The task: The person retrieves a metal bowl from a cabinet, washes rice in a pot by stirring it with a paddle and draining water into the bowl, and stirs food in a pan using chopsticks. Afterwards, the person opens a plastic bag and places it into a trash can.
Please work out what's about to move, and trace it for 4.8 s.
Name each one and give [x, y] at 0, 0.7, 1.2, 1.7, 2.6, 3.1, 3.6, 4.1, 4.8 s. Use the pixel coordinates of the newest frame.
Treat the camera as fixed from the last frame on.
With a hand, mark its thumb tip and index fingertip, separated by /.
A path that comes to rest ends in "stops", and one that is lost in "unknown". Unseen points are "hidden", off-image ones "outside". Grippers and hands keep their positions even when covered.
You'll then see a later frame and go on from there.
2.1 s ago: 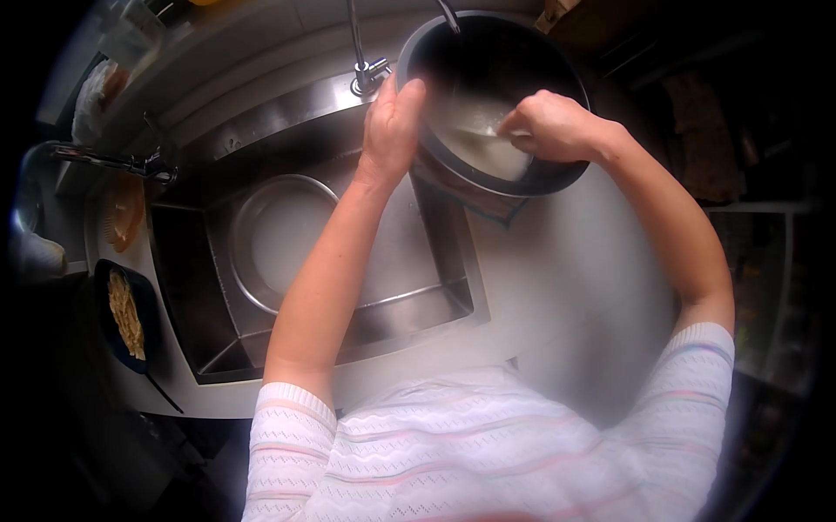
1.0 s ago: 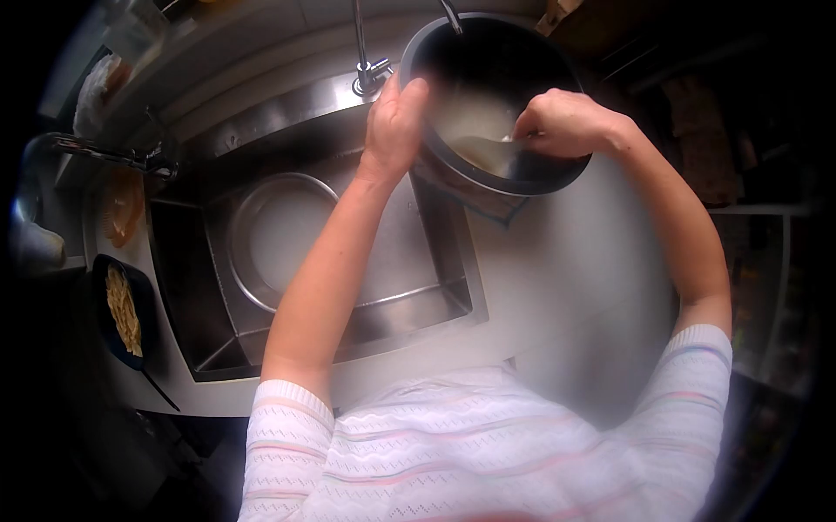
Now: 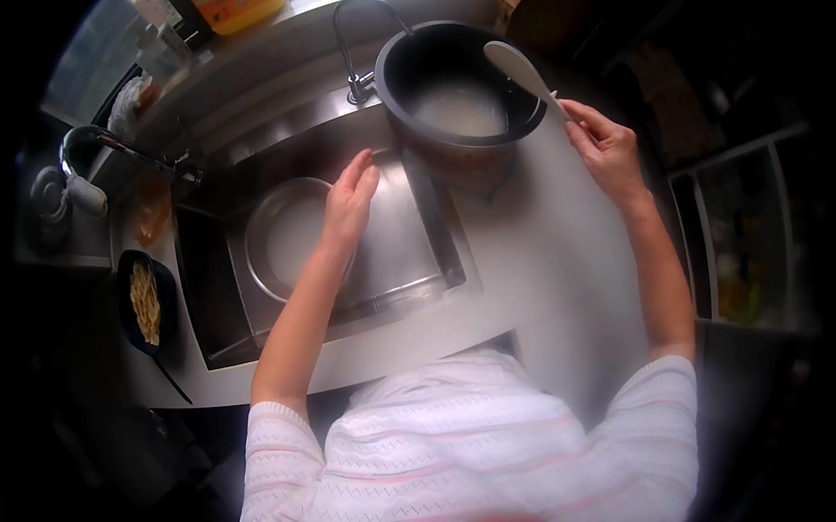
white rice paddle: [525, 76] [490, 214] [399, 368] hidden hidden hidden hidden hidden hidden
left hand: [372, 167]/[366, 152] [283, 374]/[276, 354] [323, 463]/[318, 453] [315, 504]/[311, 497] [263, 518]/[264, 516] [218, 507]/[219, 506] [157, 466]/[158, 464] [121, 433]/[122, 431] [104, 407]/[105, 407]
right hand: [569, 126]/[563, 107] [524, 230]/[530, 219] [373, 393]/[356, 392] [319, 479]/[316, 478] [207, 495]/[208, 492] [175, 453]/[176, 450] [120, 414]/[121, 411] [85, 390]/[86, 388] unknown

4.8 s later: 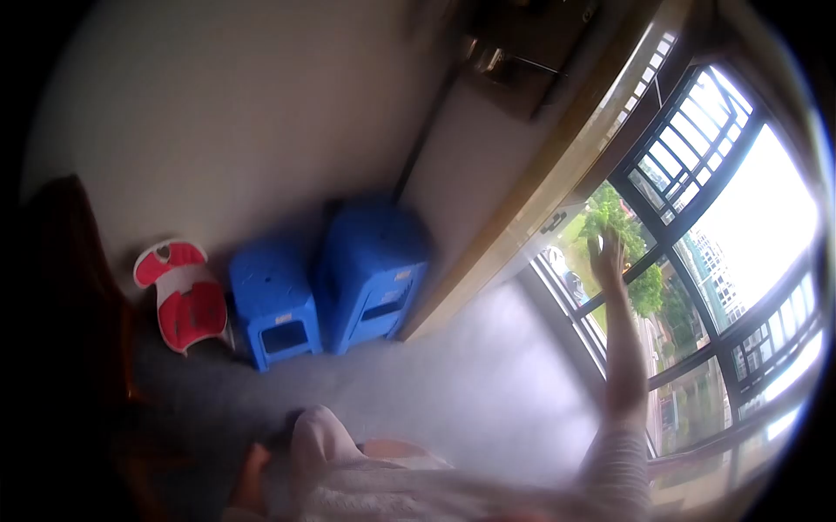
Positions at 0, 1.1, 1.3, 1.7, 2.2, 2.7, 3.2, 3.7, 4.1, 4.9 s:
left hand: [267, 455]/[265, 454] [261, 316]/[259, 317] [271, 306]/[270, 308] [270, 300]/[270, 303] [269, 314]/[269, 315] [278, 307]/[274, 312] [330, 411]/[330, 410] [427, 464]/[422, 461] outside unknown
right hand: [589, 247]/[601, 228] [553, 20]/[558, 5] [564, 21]/[570, 7] [577, 26]/[583, 13] [501, 147]/[505, 132] [440, 330]/[448, 323] outside outside unknown

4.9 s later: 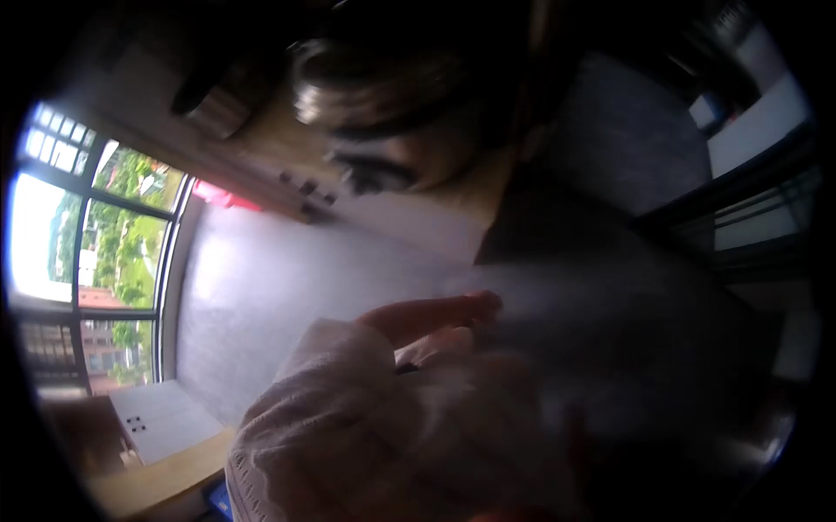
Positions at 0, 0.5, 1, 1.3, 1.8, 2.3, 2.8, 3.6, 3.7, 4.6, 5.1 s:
left hand: [488, 322]/[495, 315] [563, 199]/[566, 199] [594, 101]/[591, 105] [583, 64]/[581, 67] [543, 35]/[540, 40] outside outside outside outside outside outside
right hand: [562, 404]/[563, 403] [656, 274]/[656, 278] [661, 138]/[660, 143] [663, 109]/[664, 113] outside outside outside outside outside outside outside

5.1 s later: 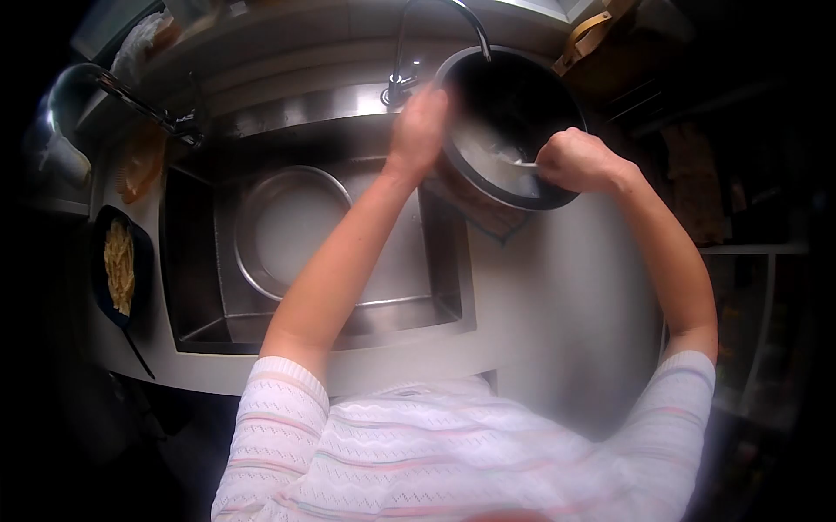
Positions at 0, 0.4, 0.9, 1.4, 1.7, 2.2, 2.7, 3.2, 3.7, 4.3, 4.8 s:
white rice paddle: [513, 162] [498, 150] [526, 164] [504, 126] [518, 118] [504, 169] [529, 104] [508, 169] [528, 105] [503, 167] [527, 110]
right hand: [551, 168]/[547, 167] [548, 156]/[542, 152] [561, 164]/[557, 164] [545, 137]/[542, 134] [552, 132]/[547, 131] [549, 174]/[543, 171] [569, 124]/[566, 122] [549, 175]/[544, 176] [566, 119]/[562, 117] [544, 174]/[541, 174] [565, 126]/[560, 124]

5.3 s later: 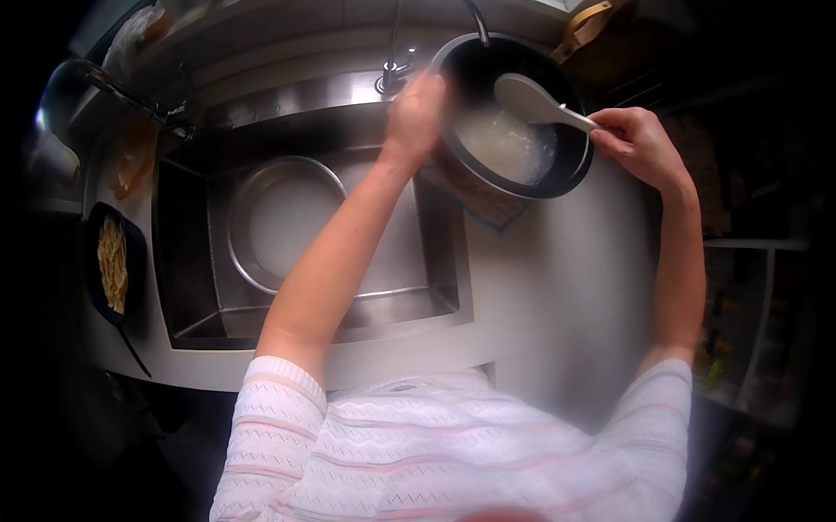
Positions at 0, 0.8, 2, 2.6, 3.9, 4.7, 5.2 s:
rice cooker inner pot: [508, 119] [503, 119] [357, 228] [459, 136] [515, 123] stops
white rice paddle: [538, 104] [611, 96] [467, 45] [606, 92] [503, 150] [561, 208] [561, 208]
left hand: [435, 78]/[443, 69] [455, 138]/[443, 96] [280, 299]/[279, 233] [370, 162]/[373, 111] [286, 440]/[293, 429] [336, 519]/[340, 512] outside
right hand: [588, 135]/[582, 128] [583, 133]/[583, 133] [443, 227]/[463, 170] [562, 155]/[562, 138] [533, 165]/[543, 165] [417, 488]/[420, 478] [388, 507]/[383, 498]

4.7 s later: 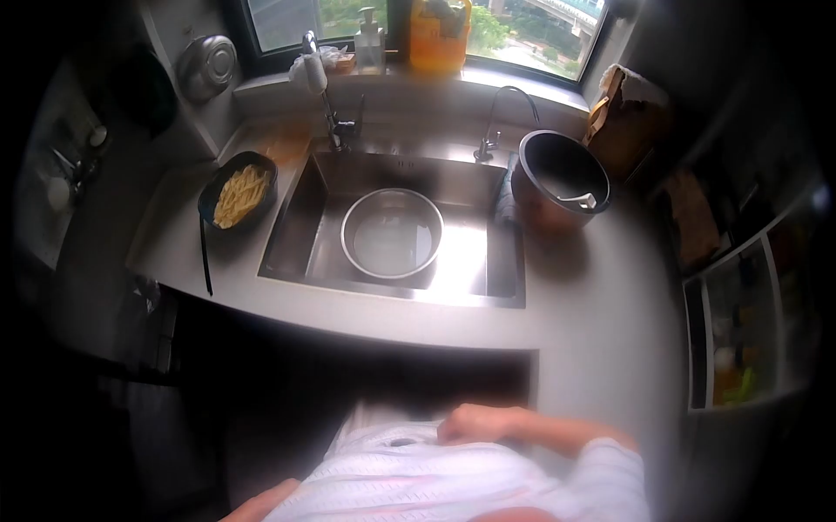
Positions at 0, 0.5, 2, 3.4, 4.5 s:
pair of black chopsticks: [205, 253] [205, 253] [191, 255] [245, 172] [238, 168]
left hand: [317, 497]/[324, 498] [309, 520]/[316, 519] [161, 403]/[163, 402] [192, 298]/[199, 296] [195, 307]/[201, 306]
right hand: [442, 449]/[447, 445] [397, 477]/[394, 469] [202, 277]/[216, 271] [239, 161]/[244, 161] [230, 155]/[238, 159]

